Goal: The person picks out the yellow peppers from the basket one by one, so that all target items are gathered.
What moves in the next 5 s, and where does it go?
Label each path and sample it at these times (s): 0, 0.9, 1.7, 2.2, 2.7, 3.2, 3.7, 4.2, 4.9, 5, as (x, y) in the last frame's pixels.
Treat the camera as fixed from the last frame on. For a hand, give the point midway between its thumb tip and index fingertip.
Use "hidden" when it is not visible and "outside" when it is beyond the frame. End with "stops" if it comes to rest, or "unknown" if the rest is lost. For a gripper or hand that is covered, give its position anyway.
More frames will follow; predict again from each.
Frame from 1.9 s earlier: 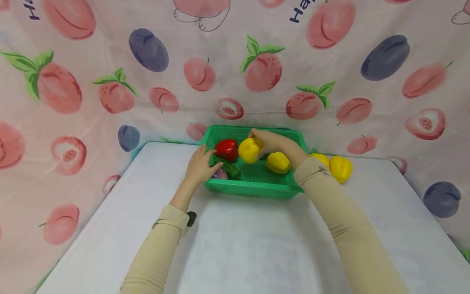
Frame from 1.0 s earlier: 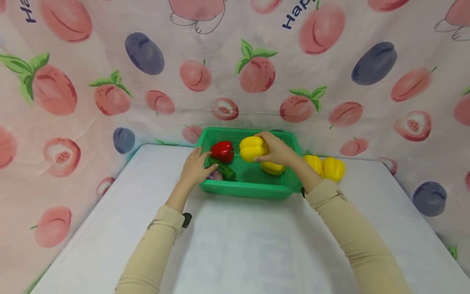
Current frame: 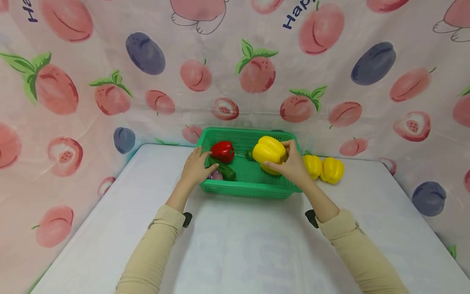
yellow bell pepper: (269, 152) (282, 163) (295, 168) (304, 172) (316, 174) (325, 177) (323, 185) (319, 187) (316, 188) (316, 188)
right hand: (273, 153) (285, 163) (297, 167) (306, 166) (320, 168) (329, 170) (326, 179) (323, 181) (317, 182) (317, 182)

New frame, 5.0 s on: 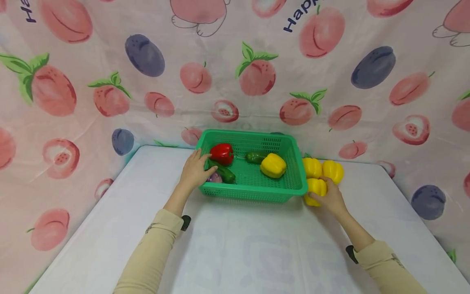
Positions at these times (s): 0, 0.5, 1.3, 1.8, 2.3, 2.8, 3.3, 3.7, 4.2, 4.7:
right hand: (317, 185) (314, 187) (314, 188) (315, 185) (318, 173) (305, 160) (285, 159) (278, 159) (274, 159) (271, 161)

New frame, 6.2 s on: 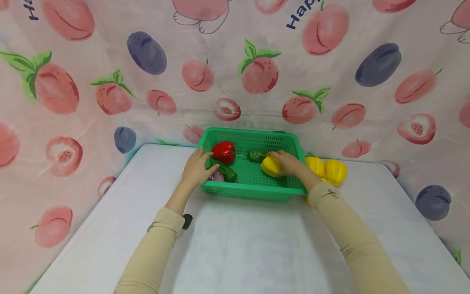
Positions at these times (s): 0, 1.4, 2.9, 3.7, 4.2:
yellow bell pepper: (272, 166) (275, 146) (309, 164) (326, 175) (341, 180)
right hand: (272, 165) (277, 146) (313, 164) (329, 174) (340, 180)

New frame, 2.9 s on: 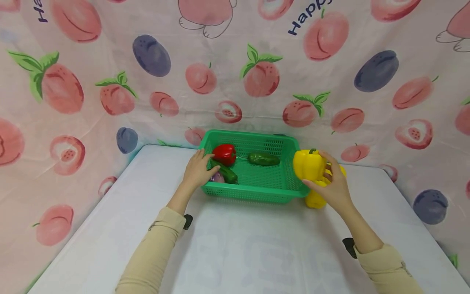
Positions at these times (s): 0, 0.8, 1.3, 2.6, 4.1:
yellow bell pepper: (309, 166) (326, 177) (340, 182) (344, 197) (337, 195)
right hand: (313, 166) (329, 176) (340, 182) (346, 196) (335, 194)

